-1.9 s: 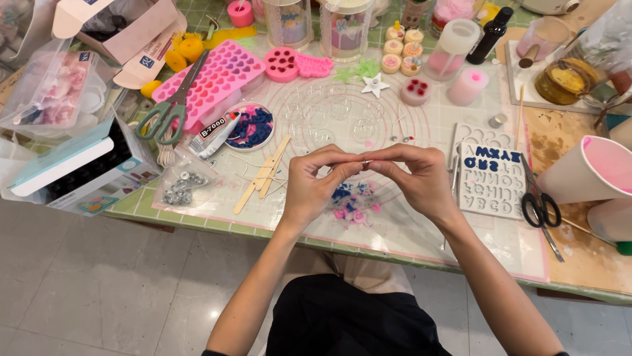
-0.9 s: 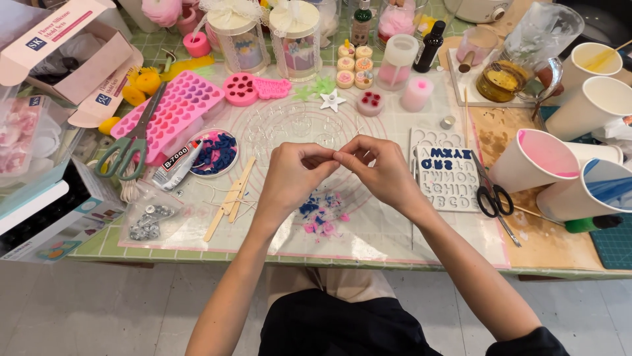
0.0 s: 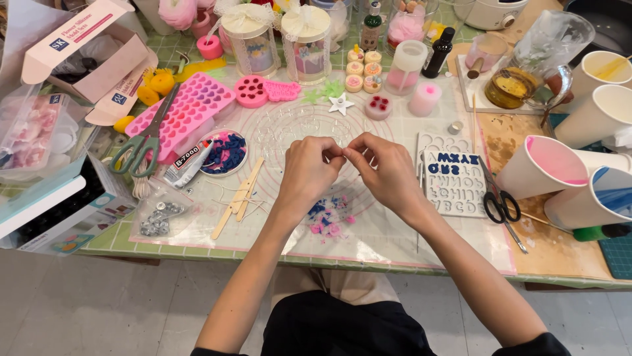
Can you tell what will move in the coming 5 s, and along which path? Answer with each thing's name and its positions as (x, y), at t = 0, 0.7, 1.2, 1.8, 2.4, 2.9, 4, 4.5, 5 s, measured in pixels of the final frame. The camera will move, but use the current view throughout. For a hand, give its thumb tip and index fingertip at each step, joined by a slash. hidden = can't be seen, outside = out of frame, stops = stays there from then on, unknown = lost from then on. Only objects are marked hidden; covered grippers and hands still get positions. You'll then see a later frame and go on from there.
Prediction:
glass pitcher of melted wax: (530, 69) (530, 69) (535, 69) (520, 67) (506, 71) (508, 75) (532, 75) stops
short white wick with metal tab: (343, 150) (395, 81) (492, 54) (519, 35) (513, 41) (508, 45) (401, 83) (390, 111) (390, 123)
left hand: (342, 156)/(340, 153) (393, 82)/(393, 78) (485, 48)/(481, 45) (514, 30)/(507, 30) (497, 59)/(498, 59) (506, 42)/(499, 39) (404, 86)/(404, 92) (378, 106)/(378, 111) (376, 118)/(375, 121)
right hand: (345, 153)/(350, 152) (571, 64)/(564, 78) (543, 69)/(544, 97) (530, 92)/(541, 102) (525, 96)/(535, 104) (535, 91)/(538, 97) (406, 116)/(414, 81) (384, 118)/(386, 108) (381, 129)/(385, 121)

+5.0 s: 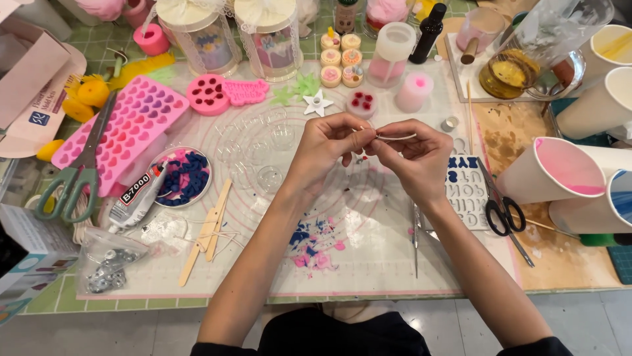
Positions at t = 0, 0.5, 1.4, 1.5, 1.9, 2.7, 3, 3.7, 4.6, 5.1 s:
short white wick with metal tab: (387, 136) (385, 133) (369, 124) (369, 124) (363, 121) (364, 122) (364, 122) (368, 125) (377, 121) (374, 123)
right hand: (377, 143)/(381, 131) (386, 140)/(389, 128) (386, 142)/(391, 128) (385, 141)/(390, 127) (388, 142)/(385, 127) (387, 144)/(381, 129) (386, 145)/(381, 132) (384, 143)/(383, 141) (390, 133)/(389, 130) (387, 133)/(381, 125)

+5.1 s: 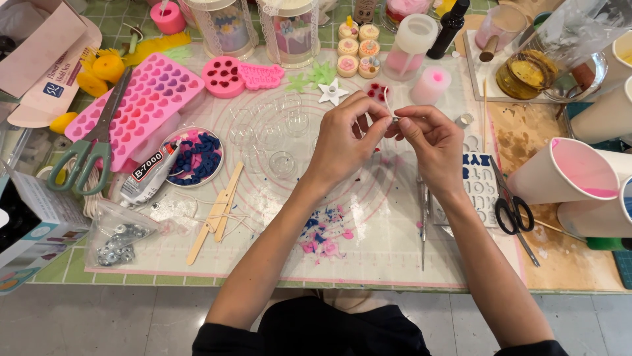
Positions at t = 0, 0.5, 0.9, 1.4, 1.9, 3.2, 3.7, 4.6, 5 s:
clear plastic bag of metal wick tabs: (120, 235) (120, 235) (120, 235) (120, 235) (120, 235) (120, 235) (120, 235) (95, 247) (85, 261)
short white wick with metal tab: (391, 110) (389, 109) (392, 111) (396, 118) (397, 118) (372, 146) stops
left hand: (387, 120)/(385, 121) (388, 124)/(383, 123) (387, 120)/(383, 119) (389, 123)/(393, 117) (391, 123)/(395, 118) (353, 105)/(354, 92) (189, 174)/(193, 167) (152, 214)/(151, 197) (152, 218)/(154, 210)
right hand: (403, 122)/(397, 113) (398, 126)/(397, 121) (402, 121)/(401, 116) (403, 121)/(400, 118) (403, 120)/(402, 117) (387, 145)/(383, 135) (380, 132)/(381, 125) (373, 135)/(376, 129) (374, 135)/(377, 128)

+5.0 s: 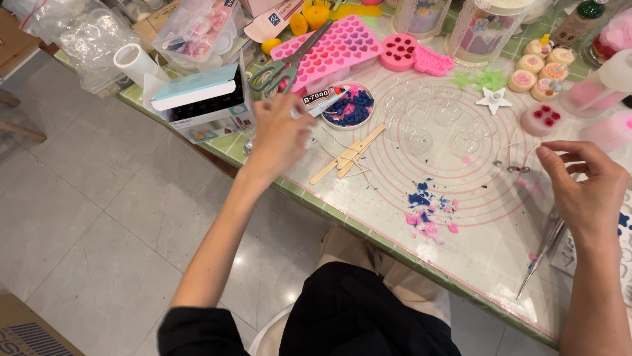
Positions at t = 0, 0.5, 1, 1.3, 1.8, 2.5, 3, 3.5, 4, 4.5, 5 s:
clear plastic bag of metal wick tabs: (252, 143) (269, 135) (296, 124) (296, 126) (291, 132) (298, 127) (293, 124) (273, 117) (279, 112) (269, 123) (269, 123)
left hand: (306, 137)/(311, 131) (271, 148)/(256, 132) (276, 138)/(282, 118) (273, 133)/(278, 119) (275, 151)/(283, 110) (276, 140)/(296, 100) (289, 132)/(296, 111) (282, 126)/(270, 98) (286, 123)/(256, 90) (306, 131)/(300, 131) (313, 135)/(308, 134)
right hand: (542, 153)/(548, 148) (621, 126)/(604, 132) (582, 118)/(555, 122) (547, 120)/(525, 121) (510, 128)/(495, 130) (521, 131)/(505, 134) (513, 135)/(498, 135) (517, 134)/(501, 137) (517, 137)/(501, 139) (395, 158)/(393, 150) (345, 143)/(346, 140)

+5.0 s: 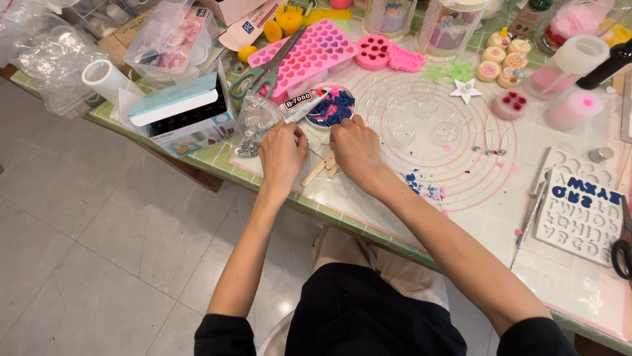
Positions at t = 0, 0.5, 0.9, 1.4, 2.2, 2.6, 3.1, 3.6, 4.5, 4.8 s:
short white wick: hidden (438, 138) (533, 119) (551, 126) (532, 137) (540, 133) (532, 128) (529, 104) outside outside
small round metal wick tab: (297, 139) (400, 119) (528, 105) (556, 118) (530, 135) (537, 131) (535, 134) hidden hidden hidden
left hand: (303, 138)/(298, 136) (390, 118)/(396, 120) (514, 102)/(525, 109) (546, 113)/(549, 122) (526, 126)/(526, 134) (534, 126)/(533, 132) (531, 127)/(532, 126) (524, 106)/(524, 105) outside outside
right hand: (335, 144)/(336, 141) (449, 144)/(442, 141) (543, 130)/(535, 122) (553, 135)/(545, 128) (534, 140)/(529, 138) (535, 141)/(535, 127) (541, 142)/(523, 136) outside outside outside

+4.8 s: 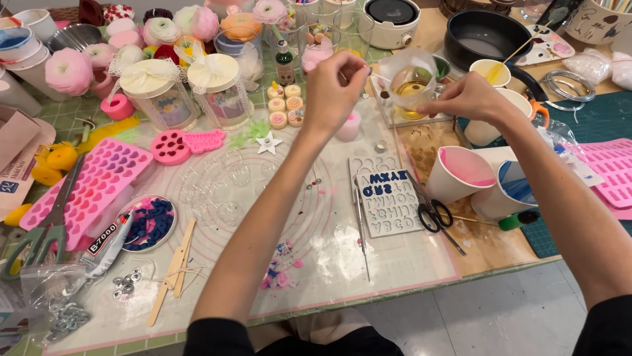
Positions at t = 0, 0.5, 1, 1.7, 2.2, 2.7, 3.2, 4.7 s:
glass pitcher of melted wax: (413, 84) (406, 98) (404, 89) (426, 84) stops
short white wick: (376, 75) (398, 86) (387, 85) (323, 105) (295, 152) (303, 167) (301, 165) (277, 159)
left hand: (368, 69)/(365, 70) (390, 96)/(393, 90) (384, 86)/(383, 85) (313, 105)/(316, 106) (286, 151)/(288, 154) (286, 161)/(289, 162) stops
right hand: (423, 110)/(437, 115) (419, 132)/(428, 124) (423, 122)/(426, 114) (448, 95)/(453, 102) (286, 173)/(291, 137) (291, 169)/(293, 158) (297, 171)/(301, 159) (296, 172)/(292, 160)

